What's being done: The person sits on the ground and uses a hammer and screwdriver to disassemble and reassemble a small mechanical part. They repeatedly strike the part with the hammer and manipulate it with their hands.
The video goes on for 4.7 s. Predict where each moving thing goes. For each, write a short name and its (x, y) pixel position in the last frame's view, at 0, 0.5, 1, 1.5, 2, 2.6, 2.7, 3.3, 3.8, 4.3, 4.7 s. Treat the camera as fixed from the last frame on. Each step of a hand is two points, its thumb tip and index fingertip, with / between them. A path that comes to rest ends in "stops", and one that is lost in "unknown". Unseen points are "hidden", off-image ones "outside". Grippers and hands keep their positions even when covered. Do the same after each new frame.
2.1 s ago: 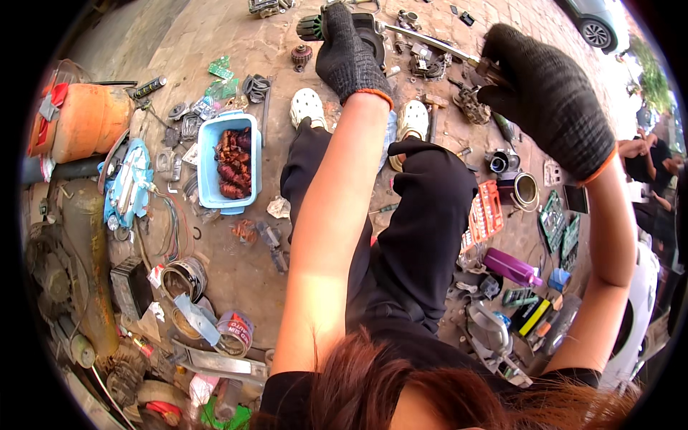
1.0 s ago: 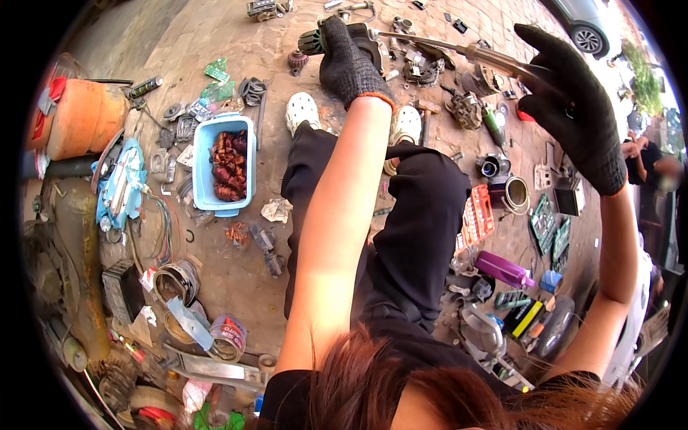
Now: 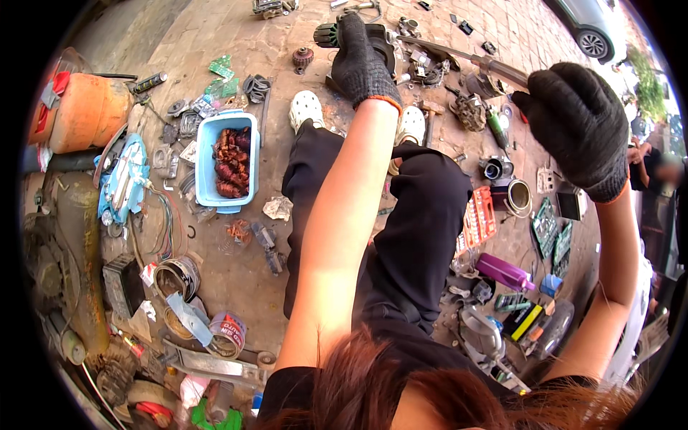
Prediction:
metal motor gearbox with green rotor: (360, 41) (360, 39) (338, 35) (353, 32) (357, 33) (357, 34) (357, 33) (355, 33) (358, 48) (351, 47) (384, 41)
long screwdriver with brown handle: (479, 61) (483, 31) (467, 50) (478, 77) (485, 71) (487, 69) (487, 70) (485, 62) (460, 32) (441, 17) (470, 24)
left hand: (344, 21)/(365, 35) (339, 21)/(363, 28) (324, 9)/(336, 17) (339, 13)/(354, 20) (347, 15)/(355, 16) (353, 5)/(361, 16) (351, 5)/(359, 16) (347, 14)/(357, 20) (334, 26)/(356, 35) (328, 28)/(352, 35) (364, 17)/(386, 30)
right hand: (523, 113)/(527, 96) (573, 18)/(554, 11) (537, 85)/(526, 67) (545, 92)/(510, 106) (525, 106)/(528, 80) (516, 104)/(528, 85) (517, 102)/(529, 82) (508, 86)/(524, 73) (469, 37)/(495, 22) (454, 14)/(466, 2) (484, 27)/(493, 17)

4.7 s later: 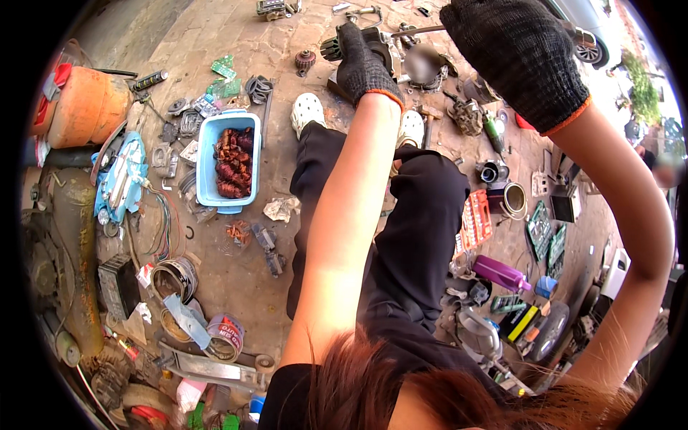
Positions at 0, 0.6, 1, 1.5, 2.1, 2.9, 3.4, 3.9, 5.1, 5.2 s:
metal motor gearbox with green rotor: (361, 49) (320, 51) (326, 51) (338, 49) (347, 48) (353, 41) (355, 42) (357, 43) (350, 48) (349, 47)
long screwdriver with brown handle: (446, 28) (454, 46) (462, 161) (472, 95) (450, 110) (464, 105) (468, 103) (467, 105) (470, 89) (474, 86)
left hand: (343, 27)/(363, 39) (296, 32)/(317, 43) (306, 33)/(327, 46) (323, 30)/(337, 39) (334, 23)/(348, 49) (354, 20)/(345, 19) (354, 23)/(348, 25) (361, 26)/(350, 22) (352, 25)/(345, 29) (350, 23)/(344, 30)
right hand: (460, 30)/(467, 20) (468, 61)/(472, 45) (459, 141)/(448, 140) (483, 156)/(482, 134) (479, 158)/(480, 138) (529, 146)/(494, 141) (529, 136)/(498, 125) (496, 142)/(508, 125) (488, 108)/(496, 93) (489, 104)/(496, 84)

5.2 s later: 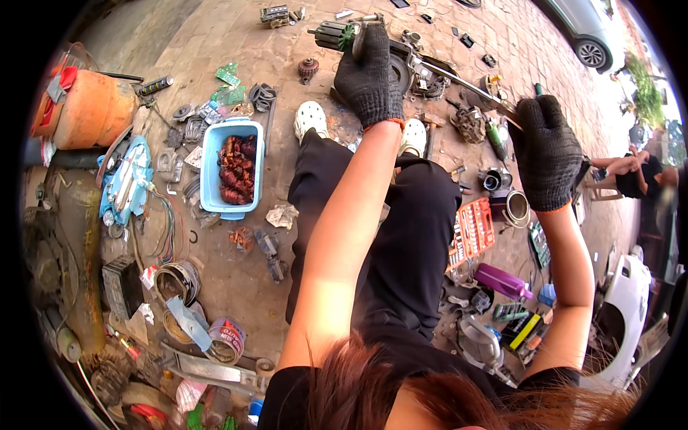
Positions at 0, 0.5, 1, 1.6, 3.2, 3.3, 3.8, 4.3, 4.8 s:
metal motor gearbox with green rotor: (374, 54) (375, 44) (378, 45) (388, 46) (424, 68) (422, 70) (396, 72) (386, 67) (386, 64)
long screwdriver with brown handle: (497, 103) (483, 113) (485, 103) (482, 89) (467, 92) (460, 106) (473, 104) (465, 154) (487, 166)
left hand: (376, 30)/(370, 35) (391, 26)/(379, 30) (400, 28)/(382, 31) (406, 37)/(393, 31) (401, 40)/(417, 55) (389, 44)/(421, 56) (362, 38)/(402, 54) (357, 38)/(389, 50) (379, 37)/(388, 51)
right hand: (510, 124)/(519, 103) (484, 131)/(496, 119) (484, 117)/(492, 99) (466, 82)/(445, 102) (457, 99)/(452, 87) (447, 112)/(443, 92) (489, 144)/(480, 127) (486, 214)/(500, 181) (532, 217)/(503, 186)

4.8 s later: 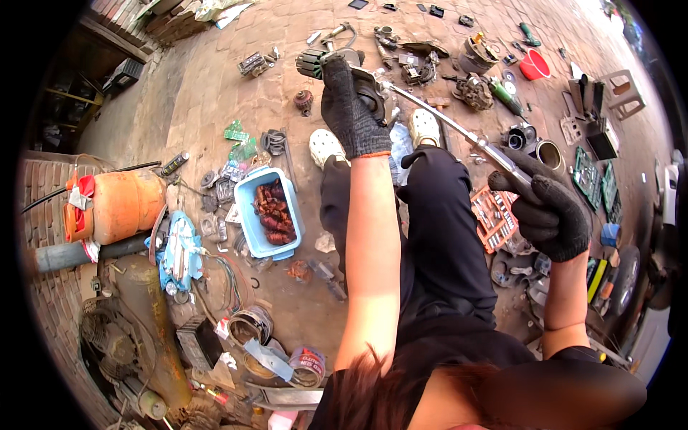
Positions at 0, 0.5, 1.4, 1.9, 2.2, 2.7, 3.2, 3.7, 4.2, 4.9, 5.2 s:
metal motor gearbox with green rotor: (349, 83) (354, 84) (355, 79) (349, 80) (347, 78) (341, 83) (351, 71) (364, 65) (360, 79) (341, 88) (341, 92)
long screwdriver with brown handle: (476, 141) (478, 131) (478, 132) (473, 130) (479, 126) (466, 134) (483, 135) (487, 140) (482, 123) (476, 140) (479, 137)
left hand: (330, 63)/(347, 69) (347, 62)/(349, 60) (351, 57)/(346, 54) (341, 60)/(340, 56) (343, 61)/(339, 56) (334, 61)/(331, 57) (356, 58)/(344, 51) (389, 59)/(366, 46) (350, 76)/(342, 65) (341, 72)/(341, 66) (336, 73)/(333, 69)
right hand: (538, 177)/(502, 154) (526, 184)/(517, 135) (522, 161)/(503, 141) (512, 168)/(496, 143) (544, 141)/(515, 124) (513, 179)/(494, 152) (508, 170)/(505, 140) (522, 151)/(489, 158) (521, 157)/(515, 127) (502, 176)/(503, 142) (541, 148)/(505, 148)

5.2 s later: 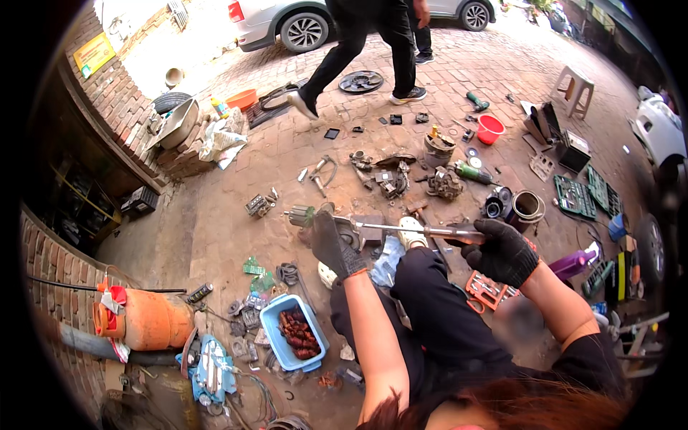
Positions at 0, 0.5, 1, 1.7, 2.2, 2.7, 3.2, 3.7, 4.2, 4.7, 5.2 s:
metal motor gearbox with green rotor: (329, 227) (322, 228) (334, 217) (335, 207) (323, 217) (313, 244) (265, 278) (300, 251) (354, 206) (349, 227) (354, 232)
long screwdriver with brown handle: (427, 231) (410, 232) (419, 224) (425, 210) (432, 203) (403, 261) (424, 312) (416, 314) stops
left hand: (321, 214)/(319, 210) (312, 216)/(314, 211) (335, 207)/(326, 203) (343, 199)/(332, 199) (312, 216)/(323, 212) (277, 245)/(304, 221) (235, 279)/(252, 263) (274, 253)/(289, 234) (331, 221)/(348, 200) (310, 214)/(315, 211) (313, 213)/(321, 215)
right hand: (478, 214)/(454, 229) (460, 259)/(444, 250) (470, 229)/(461, 209) (469, 209)/(465, 201) (462, 220)/(464, 205) (430, 278)/(427, 268) (421, 313)/(426, 309) (409, 299)/(413, 287) (371, 221)/(369, 202) (363, 235)/(362, 223) (359, 241)/(361, 223)

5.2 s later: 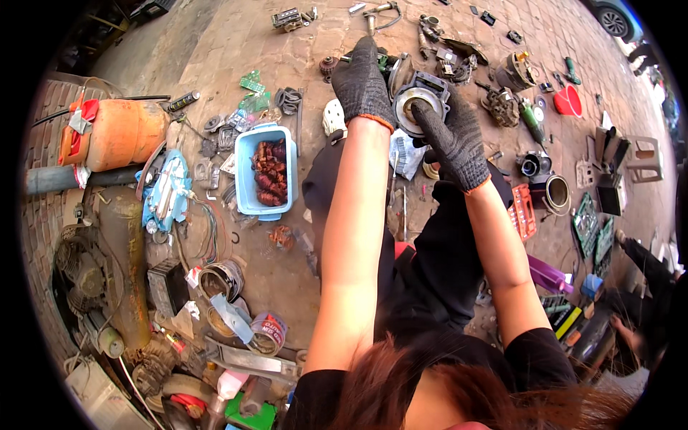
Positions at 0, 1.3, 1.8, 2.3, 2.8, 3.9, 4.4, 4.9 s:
metal motor gearbox with green rotor: (406, 91) (459, 136) (447, 127) (435, 127) (431, 129) (446, 114) (452, 103) (430, 85)
left hand: (364, 40)/(373, 50) (439, 157)/(434, 124) (433, 134)/(434, 108) (435, 130)/(431, 105) (428, 135)/(426, 110) (448, 134)/(430, 124) (459, 124)/(438, 115) (416, 89)/(393, 72)
right hand: (412, 106)/(421, 85) (484, 128)/(466, 108) (463, 138)/(474, 104) (442, 138)/(459, 112) (441, 136)/(455, 114) (471, 100)/(460, 91) (470, 88)/(460, 75) (459, 74)/(443, 66)

